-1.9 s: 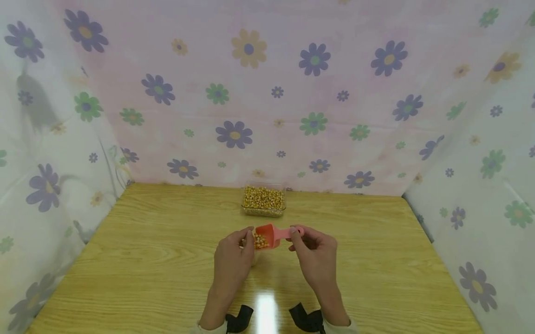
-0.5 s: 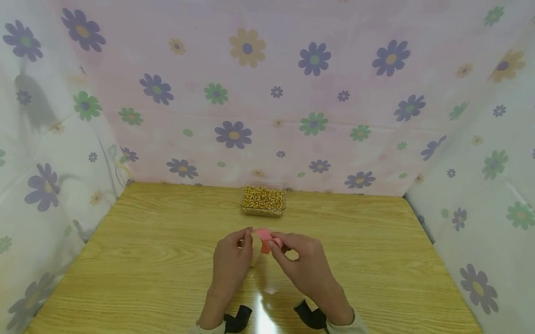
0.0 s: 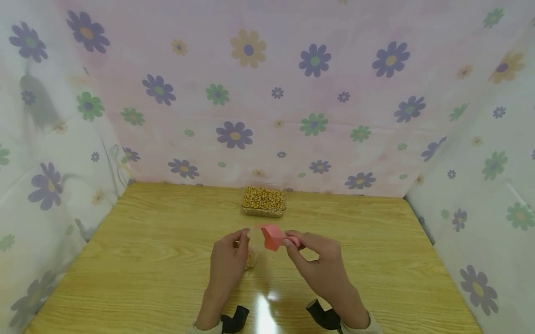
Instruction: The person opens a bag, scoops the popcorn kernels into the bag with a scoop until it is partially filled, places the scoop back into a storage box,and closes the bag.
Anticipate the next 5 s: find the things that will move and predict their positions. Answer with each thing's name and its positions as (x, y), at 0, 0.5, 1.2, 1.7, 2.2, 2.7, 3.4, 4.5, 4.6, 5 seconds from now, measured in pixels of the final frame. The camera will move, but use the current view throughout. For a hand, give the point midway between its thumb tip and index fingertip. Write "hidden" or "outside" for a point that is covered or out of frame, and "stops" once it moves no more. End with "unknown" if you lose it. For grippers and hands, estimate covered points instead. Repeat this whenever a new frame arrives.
pink plastic scoop: (277, 238) (295, 208) (281, 201) (272, 200) (270, 200) (272, 198) (276, 192) (275, 217) (273, 222) (272, 231)
right hand: (280, 238) (306, 208) (291, 201) (283, 200) (281, 200) (285, 201) (294, 202) (296, 223) (296, 226) (296, 233)

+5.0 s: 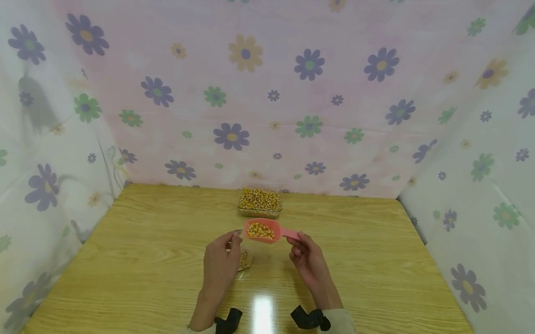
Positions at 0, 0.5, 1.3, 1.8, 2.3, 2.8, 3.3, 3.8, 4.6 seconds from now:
pink plastic scoop: (268, 231) (269, 236) (269, 239) (268, 240) (267, 240) (267, 240) (267, 240) (265, 242) (281, 224)
right hand: (292, 233) (292, 237) (290, 235) (289, 235) (287, 233) (283, 234) (276, 235) (270, 238) (294, 220)

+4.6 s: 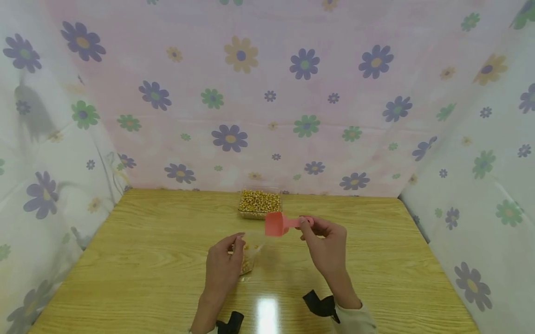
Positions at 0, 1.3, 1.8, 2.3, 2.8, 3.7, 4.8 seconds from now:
pink plastic scoop: (281, 224) (277, 200) (273, 202) (271, 202) (268, 200) (267, 221) (269, 237)
right hand: (294, 219) (284, 199) (282, 199) (284, 203) (285, 205) (290, 221) (290, 234)

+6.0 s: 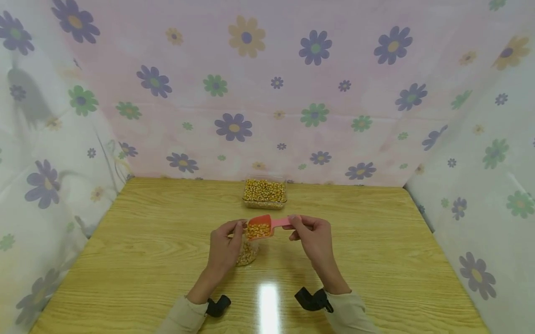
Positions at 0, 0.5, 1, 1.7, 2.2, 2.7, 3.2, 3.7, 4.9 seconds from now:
pink plastic scoop: (266, 226) (263, 226) (264, 230) (263, 238) (280, 230) (300, 210) (290, 200) (285, 195) (279, 195)
right hand: (284, 217) (277, 219) (266, 228) (266, 242) (297, 233) (315, 213) (300, 203) (289, 196) (293, 199)

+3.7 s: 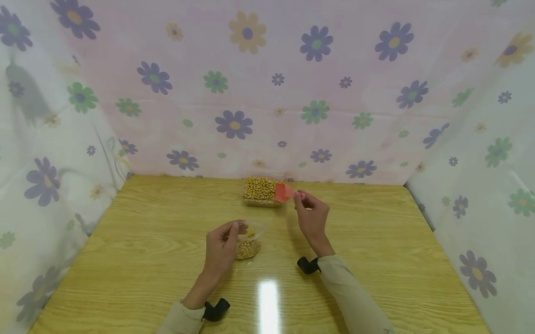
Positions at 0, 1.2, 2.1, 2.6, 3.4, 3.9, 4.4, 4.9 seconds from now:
pink plastic scoop: (286, 193) (280, 193) (278, 189) (276, 189) (277, 203) (267, 220) (264, 231) (268, 230)
right hand: (290, 194) (293, 197) (293, 198) (295, 199) (298, 215) (292, 226) stops

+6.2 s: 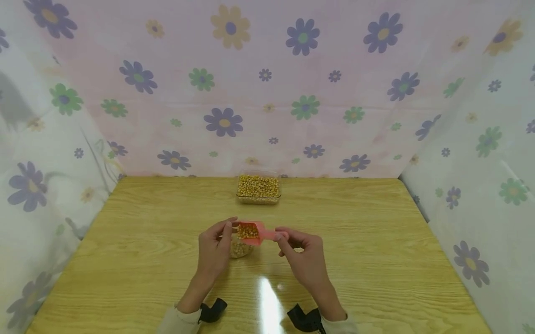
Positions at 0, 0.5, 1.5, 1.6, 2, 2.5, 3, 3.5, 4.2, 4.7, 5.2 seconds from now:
pink plastic scoop: (257, 234) (255, 236) (257, 232) (258, 231) (279, 206) (284, 187) (278, 188) (272, 189) stops
right hand: (269, 234) (261, 244) (263, 237) (265, 236) (291, 209) (292, 186) (285, 185) (282, 185) (280, 188) (282, 190) (284, 194)

